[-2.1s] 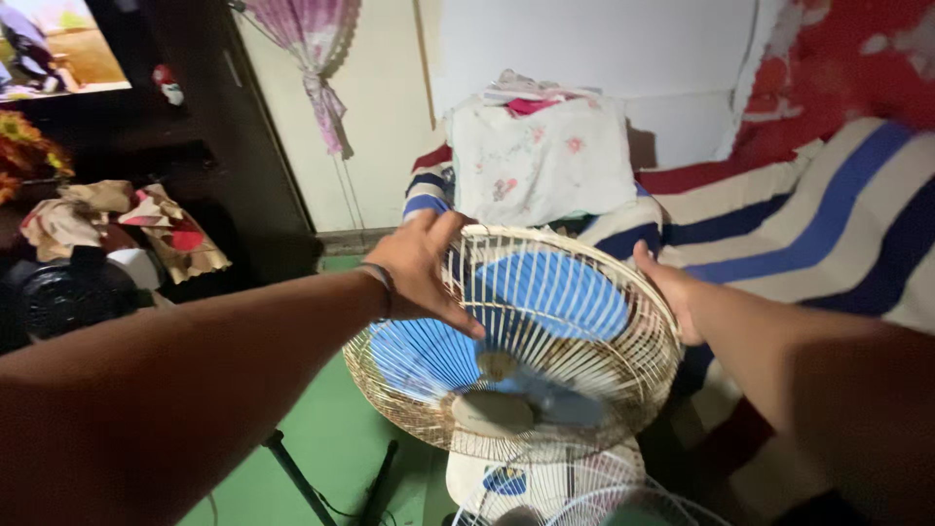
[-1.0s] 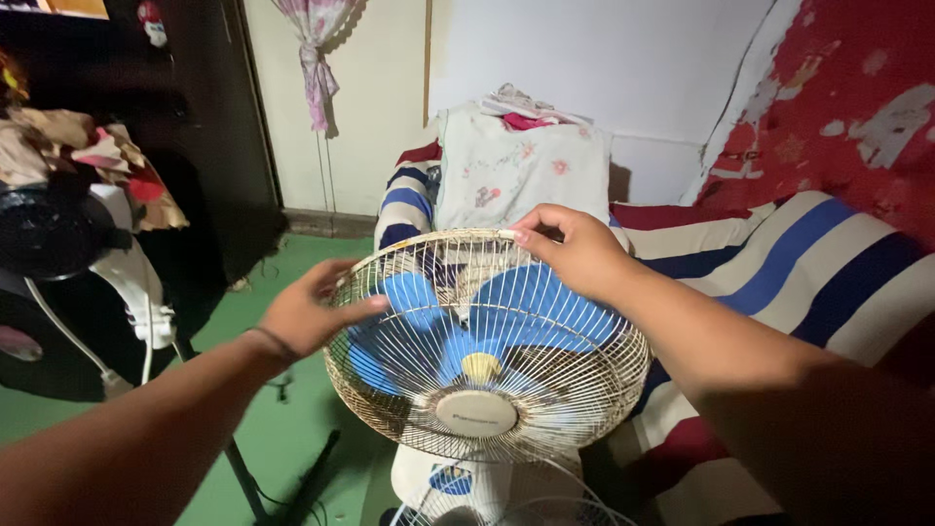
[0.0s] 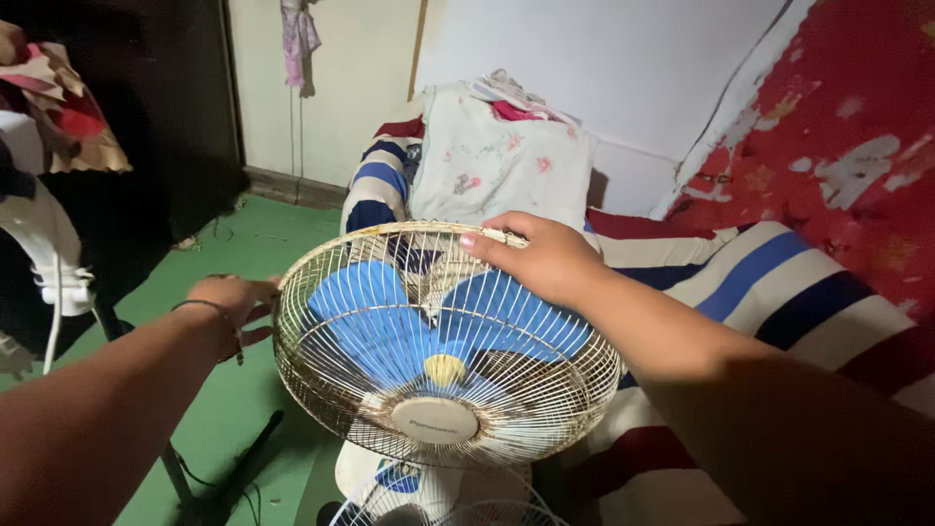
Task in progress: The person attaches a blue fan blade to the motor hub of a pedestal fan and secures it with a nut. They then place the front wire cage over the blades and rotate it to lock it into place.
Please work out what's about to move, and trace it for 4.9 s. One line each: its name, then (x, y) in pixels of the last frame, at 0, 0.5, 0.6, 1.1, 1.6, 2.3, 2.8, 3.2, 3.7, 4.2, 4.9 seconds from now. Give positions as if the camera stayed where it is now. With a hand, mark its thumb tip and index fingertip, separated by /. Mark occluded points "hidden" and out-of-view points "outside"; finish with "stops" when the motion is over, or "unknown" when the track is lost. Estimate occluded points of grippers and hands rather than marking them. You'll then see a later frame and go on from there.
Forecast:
cream wire fan cage: (444, 348) (440, 349) (438, 346) (438, 340) (437, 341) (438, 342) (444, 344) (460, 369) (465, 372) (456, 372) (455, 374)
left hand: (283, 274)/(284, 284) (246, 274)/(296, 305) (255, 273)/(317, 306) (241, 280)/(308, 333) (265, 276)/(308, 319) (271, 279)/(306, 317) (283, 213)/(265, 236) (499, 310)/(463, 234) (475, 303)/(447, 236) (474, 353)/(492, 241) (473, 373)/(493, 249)
right hand: (466, 245)/(485, 236) (475, 239)/(484, 236) (477, 240)/(487, 237) (480, 233)/(486, 233) (482, 233)/(486, 232) (483, 237)/(489, 236) (490, 225)/(495, 234) (541, 237)/(521, 237) (629, 358)/(619, 362) (628, 368)/(618, 384) (622, 368)/(612, 387)

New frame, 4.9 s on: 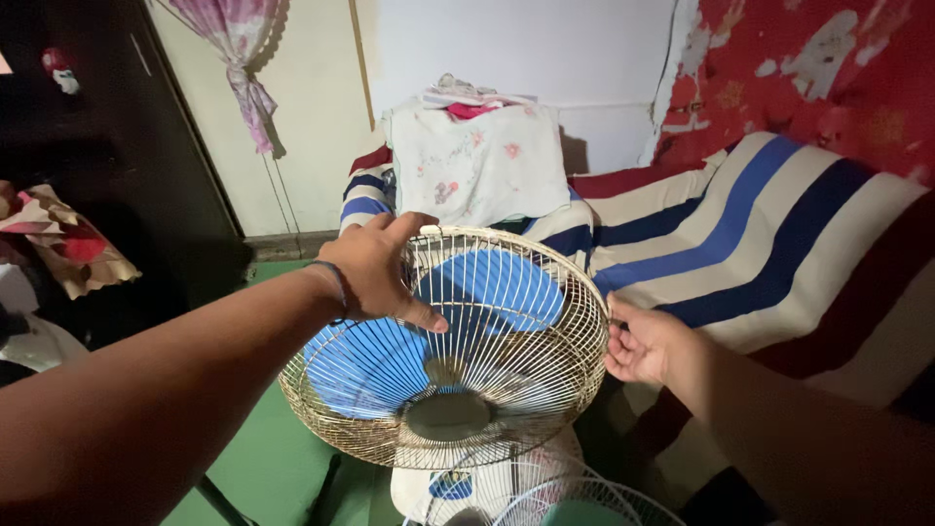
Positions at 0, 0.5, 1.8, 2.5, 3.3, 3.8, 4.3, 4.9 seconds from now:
cream wire fan cage: (444, 351) (445, 348) (455, 352) (451, 354) (463, 351) (457, 350) stops
left hand: (437, 339)/(429, 225) (413, 334)/(420, 221) (422, 341)/(431, 224) (409, 342)/(420, 227) (422, 344)/(438, 220) (419, 346)/(430, 223) (414, 343)/(430, 226) (423, 340)/(424, 222)
right hand: (610, 299)/(607, 320) (622, 299)/(592, 345) (591, 295)/(585, 340) (594, 269)/(574, 300) (576, 286)/(574, 341) (602, 265)/(574, 309) (596, 318)/(596, 338) (571, 227)/(559, 250)

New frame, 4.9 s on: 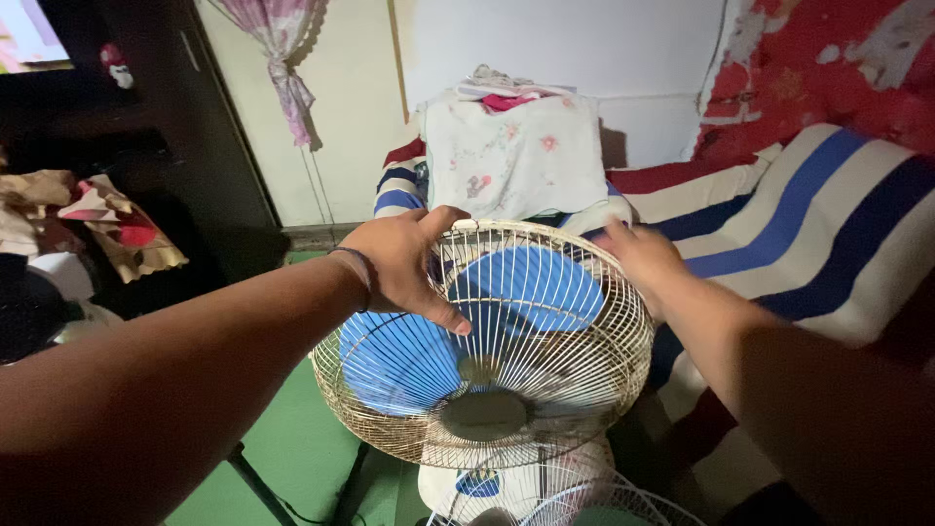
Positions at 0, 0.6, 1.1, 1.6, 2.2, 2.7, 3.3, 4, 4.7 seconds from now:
cream wire fan cage: (482, 348) (477, 350) (471, 344) (466, 343) (459, 350) (445, 336) (452, 337) (477, 344) (487, 351)
left hand: (454, 337)/(458, 216) (462, 276)/(441, 221) (448, 207)/(413, 228) (439, 211)/(414, 227) (373, 236)/(368, 260) (247, 318)/(284, 343) (290, 327)/(307, 341) (495, 307)/(455, 201) (470, 322)/(459, 221)
right hand: (610, 225)/(595, 249) (504, 241)/(513, 225) (487, 201)/(503, 219) (489, 207)/(501, 221) (487, 207)/(496, 219) (487, 203)/(492, 213) (482, 209)/(494, 215) (671, 303)/(656, 325) (642, 236)/(591, 288)

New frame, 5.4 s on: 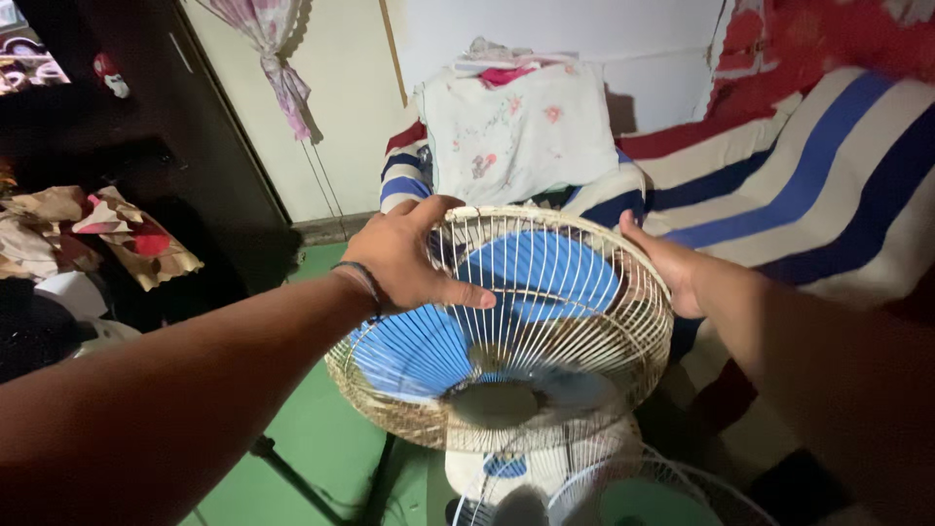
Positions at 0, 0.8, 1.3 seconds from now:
left hand: (488, 309)/(460, 205) (490, 322)/(428, 197) (492, 329)/(430, 209)
right hand: (625, 211)/(598, 263) (648, 248)/(639, 259) (619, 269)/(637, 256)

